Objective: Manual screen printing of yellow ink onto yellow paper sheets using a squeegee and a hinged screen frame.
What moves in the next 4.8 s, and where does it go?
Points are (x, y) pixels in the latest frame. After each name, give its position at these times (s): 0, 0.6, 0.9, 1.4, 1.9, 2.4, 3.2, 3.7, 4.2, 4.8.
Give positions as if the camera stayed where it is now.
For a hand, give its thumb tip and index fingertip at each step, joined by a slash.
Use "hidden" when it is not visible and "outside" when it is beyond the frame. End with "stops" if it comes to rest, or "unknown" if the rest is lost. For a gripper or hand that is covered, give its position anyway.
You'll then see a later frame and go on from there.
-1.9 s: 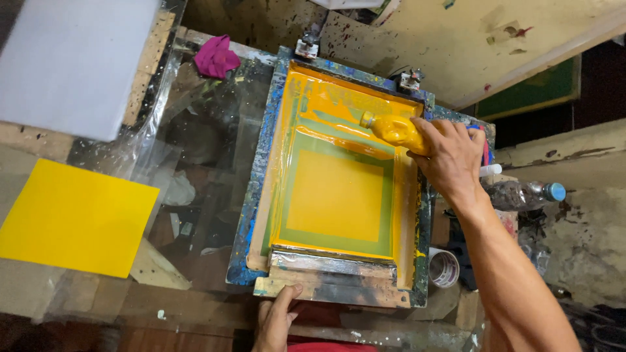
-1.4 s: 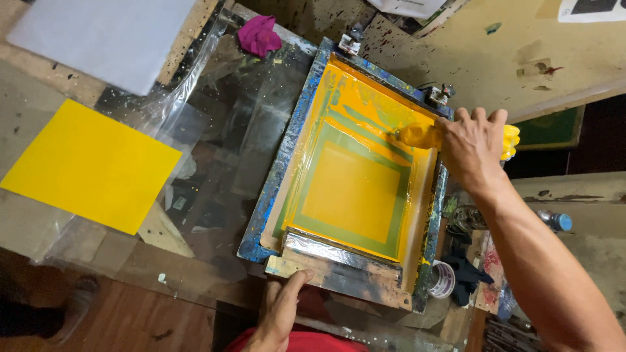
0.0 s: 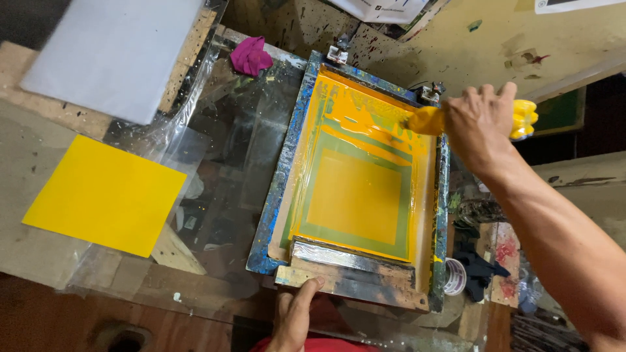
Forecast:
yellow ink bottle: (468, 120) (482, 125) (485, 126) (496, 134) (493, 141) (478, 161) (509, 146) (519, 148) stops
clear bottle with blue cap: (552, 204) (552, 204) (552, 204) (552, 204) (552, 204) (552, 204) (552, 204) (552, 204) (552, 204) (436, 145)
left hand: (319, 276)/(312, 288) (318, 279)/(318, 266) (318, 280)/(325, 280) (319, 277)/(323, 281) (321, 277)/(317, 277) (316, 282)/(314, 276) (303, 308)/(298, 293) (299, 306)/(294, 293) (312, 280)/(306, 276) (322, 273)/(314, 274)
right hand: (451, 117)/(459, 118) (471, 124)/(466, 132) (464, 120)/(484, 132) (467, 134)/(490, 139) (474, 128)/(483, 145) (462, 174)/(465, 151) (483, 141)/(520, 152) (479, 190)/(490, 186) (493, 199)/(526, 201) (436, 164)/(440, 131)

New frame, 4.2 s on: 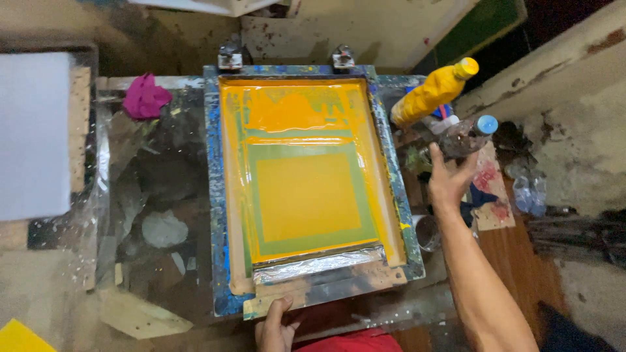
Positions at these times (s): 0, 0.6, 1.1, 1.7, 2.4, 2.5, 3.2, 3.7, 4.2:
clear bottle with blue cap: (463, 138) (347, 122) (341, 112) (358, 120) (392, 135) (392, 138) (482, 134) (472, 141) (472, 141)
wooden squeegee: (324, 285) (324, 285) (324, 285) (324, 285) (324, 285) (324, 285) (324, 285) (324, 285) (333, 241)
left hand: (289, 295)/(285, 291) (286, 293)/(287, 291) (281, 298)/(292, 288) (281, 301)/(292, 291) (288, 296)/(296, 293) (289, 295)/(296, 292) (287, 295)/(289, 300) (290, 295)/(293, 285) (273, 298)/(286, 289)
right hand: (435, 147)/(467, 136) (365, 135)/(356, 101) (369, 108)/(359, 102) (380, 117)/(374, 111) (401, 146)/(394, 120) (402, 153)/(399, 123) (449, 136)/(485, 133) (338, 319)/(337, 279) (346, 255)/(335, 238)

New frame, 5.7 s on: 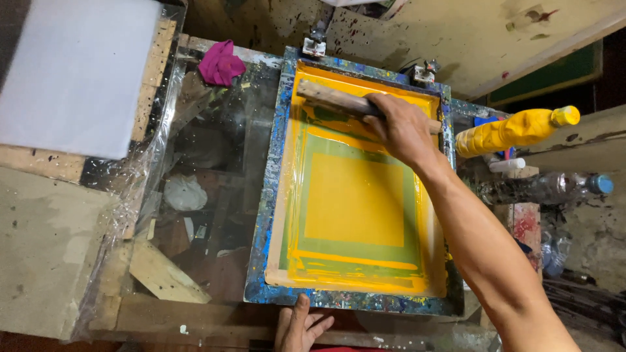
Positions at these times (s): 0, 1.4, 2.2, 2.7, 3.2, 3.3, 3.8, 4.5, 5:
wooden squeegee: (368, 108) (386, 96) (365, 246) (370, 269) (364, 149) (358, 188) (360, 257) (361, 108) (378, 250)
left hand: (300, 294)/(303, 314) (302, 297)/(305, 317) (298, 298)/(309, 314) (288, 302)/(307, 295) (285, 299)/(301, 285) (286, 298)/(299, 284) (285, 299)/(303, 288) (289, 298)/(309, 302) (285, 298)/(306, 297)
right hand: (366, 119)/(368, 102) (391, 106)/(391, 88) (372, 257)/(364, 238) (373, 286)/(367, 262) (372, 170)/(370, 151) (374, 209)/(367, 182) (359, 281)/(346, 237) (348, 127)/(357, 85) (376, 273)/(365, 226)

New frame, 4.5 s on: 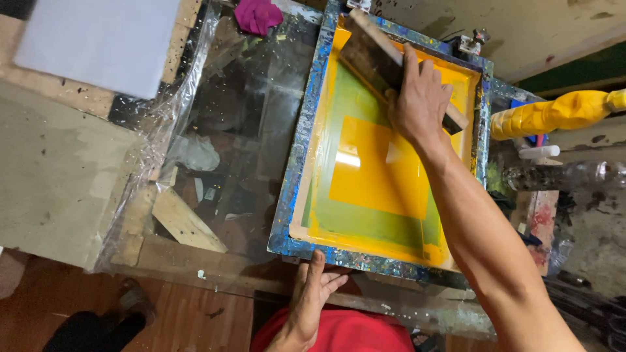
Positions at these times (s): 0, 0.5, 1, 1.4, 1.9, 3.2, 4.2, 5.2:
wooden squeegee: (403, 73) (403, 219) (420, 195) (426, 90) (397, 233) (384, 209) (412, 159) hidden
left hand: (313, 254)/(328, 263) (309, 255)/(326, 258) (309, 255)/(324, 259) (309, 256)/(318, 272) (306, 253)/(321, 250) (306, 247)/(307, 260) (314, 261)/(307, 277) (331, 231)/(325, 226)
right hand: (390, 91)/(407, 45) (403, 240)/(397, 193) (419, 200)/(410, 175) (419, 107)/(425, 70) (392, 251)/(385, 211) (392, 225)/(373, 191) (420, 169)/(421, 154) unknown

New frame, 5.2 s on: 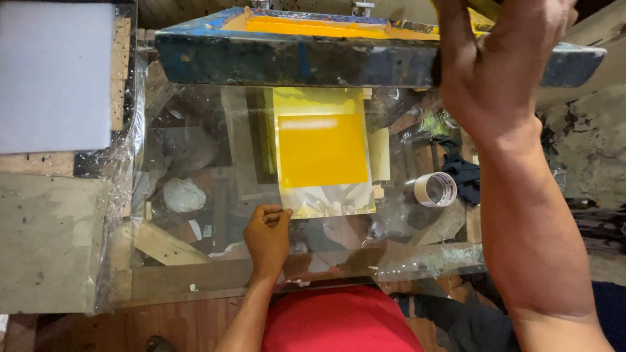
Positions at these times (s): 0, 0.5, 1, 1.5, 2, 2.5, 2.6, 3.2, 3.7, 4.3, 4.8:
wooden squeegee: hidden hidden hidden (376, 93) (351, 109) (328, 58) (329, 74) (346, 202) (331, 109) (333, 180) (332, 173)
hinged blue screen frame: hidden hidden hidden (327, 90) (326, 125) (328, 127) (326, 125) (321, 122) stops
clear sheet with yellow print: (323, 152) (324, 151) (215, 166) (116, 208) (116, 208) hidden hidden hidden hidden hidden hidden
left hand: (289, 211)/(284, 209) (293, 206)/(290, 206) (145, 225)/(138, 223) (120, 261)/(81, 261) (296, 252)/(274, 264) (297, 253)/(278, 264) (295, 250)/(280, 261) (290, 246)/(273, 262) (289, 244)/(273, 260) (282, 238)/(277, 252) (282, 237)/(275, 251)

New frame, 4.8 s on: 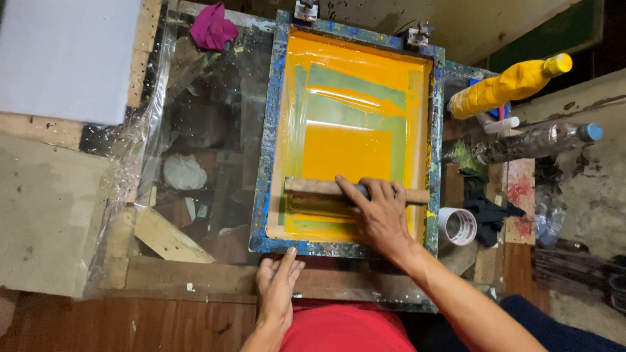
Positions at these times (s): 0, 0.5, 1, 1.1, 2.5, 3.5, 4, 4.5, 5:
wooden squeegee: (356, 193) (361, 111) (371, 138) (390, 196) (623, 58) (421, 213) (381, 78) (373, 185) (367, 225)
hinged blue screen frame: (350, 137) (350, 134) (356, 136) (361, 135) (461, 93) (380, 146) (355, 145) (354, 135) (354, 138)
clear sheet with yellow print: hidden hidden hidden hidden (382, 193) (137, 246) (137, 246) (137, 246) hidden
left hand: (291, 249)/(281, 261) (291, 250)/(281, 264) (295, 256)/(285, 266) (301, 267)/(281, 276) (292, 217)/(291, 215) (320, 277)/(299, 270) (305, 264)/(290, 268) (307, 263)/(287, 271) (307, 263)/(288, 273)
right hand: (356, 208)/(339, 177) (360, 130)/(348, 95) (367, 144)/(366, 128) (401, 199)/(393, 179) (552, 50)/outside (429, 221)/(430, 200) (373, 91)/(372, 71) (373, 192)/(360, 175) (374, 234)/(357, 207)

